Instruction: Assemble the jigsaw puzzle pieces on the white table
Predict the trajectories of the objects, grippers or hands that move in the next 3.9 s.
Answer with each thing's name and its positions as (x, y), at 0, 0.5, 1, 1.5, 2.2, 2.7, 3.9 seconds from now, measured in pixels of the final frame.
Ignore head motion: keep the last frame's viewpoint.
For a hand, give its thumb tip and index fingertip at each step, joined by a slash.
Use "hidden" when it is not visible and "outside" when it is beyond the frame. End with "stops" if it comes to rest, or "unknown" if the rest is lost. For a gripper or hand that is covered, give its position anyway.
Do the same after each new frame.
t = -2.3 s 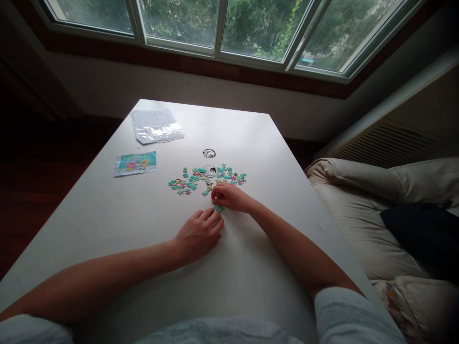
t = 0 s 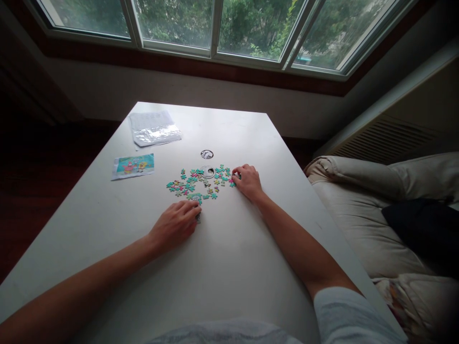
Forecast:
jigsaw piece with dark marking: hidden (232, 173) (216, 184) (211, 193) (200, 214) (200, 214) (203, 218)
left hand: (193, 221)/(202, 211) (194, 221)/(202, 211) (191, 219)/(199, 210) (191, 219)/(197, 211) (191, 218)/(196, 212) (191, 218)/(197, 211) (197, 227)/(203, 225)
right hand: (233, 176)/(233, 174) (232, 177)/(230, 173) (218, 188)/(217, 179) (213, 195)/(209, 192) (205, 213)/(201, 215) (203, 214)/(200, 213) (224, 179)/(226, 184)

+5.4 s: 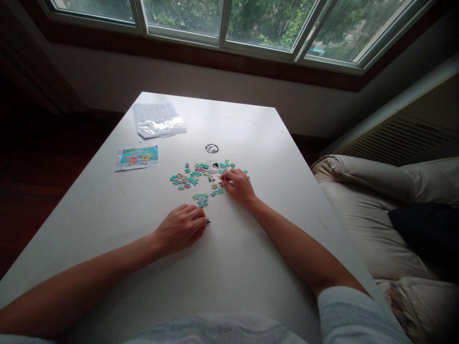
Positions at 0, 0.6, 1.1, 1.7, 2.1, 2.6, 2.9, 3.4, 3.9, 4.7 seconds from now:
teal jigsaw piece: (187, 165) (187, 165) (187, 165) (187, 165) (187, 165) (187, 165) (187, 165) (186, 164) (186, 166) (209, 185)
left hand: (204, 226)/(206, 226) (186, 193)/(189, 181) (188, 196)/(191, 182) unknown
right hand: (223, 180)/(221, 181) (240, 170)/(235, 162) (235, 172)/(227, 167) (236, 173)/(235, 172) (223, 174)/(222, 174) (196, 163)/(194, 162) (191, 166)/(189, 163) (188, 166)/(185, 162) (188, 165)/(186, 164) (210, 186)/(207, 182)

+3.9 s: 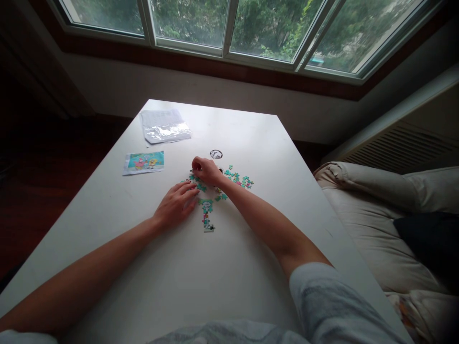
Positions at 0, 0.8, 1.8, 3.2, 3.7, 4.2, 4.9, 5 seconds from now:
teal jigsaw piece: (193, 171) (217, 191) (220, 210) (217, 213) (210, 216) stops
left hand: (195, 200)/(201, 192) (202, 212)/(209, 210) (200, 210)/(205, 208) (202, 211)/(207, 205) (204, 221)/(209, 207) stops
right hand: (195, 171)/(193, 169) (218, 192)/(215, 188) (225, 212)/(218, 210) (219, 218)/(214, 213) (215, 216)/(211, 217) (212, 218)/(209, 217) (211, 219)/(212, 214) (212, 217)/(214, 216)

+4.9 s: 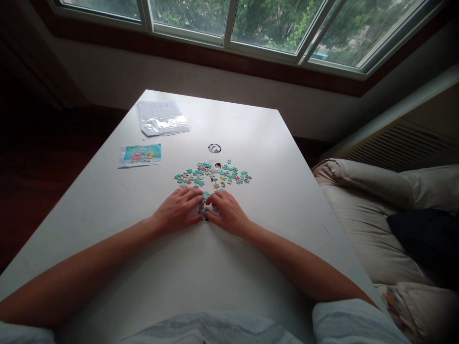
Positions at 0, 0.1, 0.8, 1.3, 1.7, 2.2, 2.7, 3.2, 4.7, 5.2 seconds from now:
assembled jigsaw section: (204, 206) (204, 207) (209, 215) (210, 215) (210, 215) (210, 215) (210, 215) (210, 215) (209, 210) (208, 209)
teal jigsaw piece: (206, 210) (207, 212) (211, 221) (212, 222) (212, 222) (212, 222) (212, 222) (212, 222) hidden hidden
yellow and teal jigsaw piece: hidden hidden hidden hidden hidden (238, 175) (240, 181) (236, 185) (213, 206) (211, 206)
left hand: (202, 214)/(206, 201) (202, 215)/(206, 201) (202, 218)/(210, 209) (203, 216)/(211, 209) (202, 215)/(212, 208) (204, 212)/(211, 207) (203, 213)/(211, 207) (202, 212)/(210, 207) (205, 216)/(210, 200) (206, 217)/(210, 200)
right hand: (208, 212)/(208, 207) (209, 211)/(210, 210) (239, 178)/(239, 180) (247, 175)/(245, 174) (255, 173)/(251, 172) (238, 178)/(234, 175) (241, 182)/(239, 180) (237, 186)/(236, 183) (213, 207)/(213, 208) (211, 206)/(213, 207)

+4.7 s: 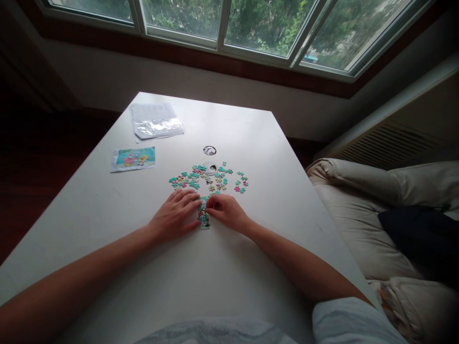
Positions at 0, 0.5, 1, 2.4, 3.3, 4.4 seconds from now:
left hand: (199, 220)/(204, 204) (200, 221)/(204, 203) (199, 221)/(204, 204) (199, 218)/(206, 215) (197, 214)/(204, 210) (196, 212)/(202, 209)
right hand: (208, 211)/(208, 211) (206, 210)/(207, 211) (212, 200)/(213, 202) (218, 196)/(217, 198) (217, 194)/(216, 191) (211, 185)/(208, 182)

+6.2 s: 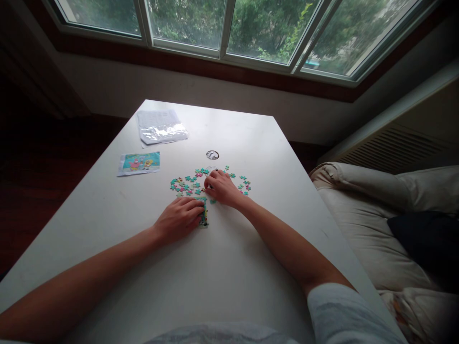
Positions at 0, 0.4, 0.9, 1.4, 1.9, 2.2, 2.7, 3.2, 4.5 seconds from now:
yellow patterned jigsaw piece: hidden (204, 183) (205, 183) (207, 188) (209, 207) stops
left hand: (199, 216)/(206, 213) (199, 217)/(206, 212) (199, 216)/(206, 212) (200, 216)/(206, 212) (199, 215)/(205, 211) (199, 215)/(206, 210) (199, 215)/(205, 210) (200, 215)/(205, 211) (163, 178)/(164, 175)
right hand: (206, 190)/(207, 188) (207, 187)/(205, 182) (206, 184)/(204, 183) (208, 190)/(206, 190) (212, 206)/(209, 205) (209, 207)/(206, 206) (208, 208)/(209, 206) stops

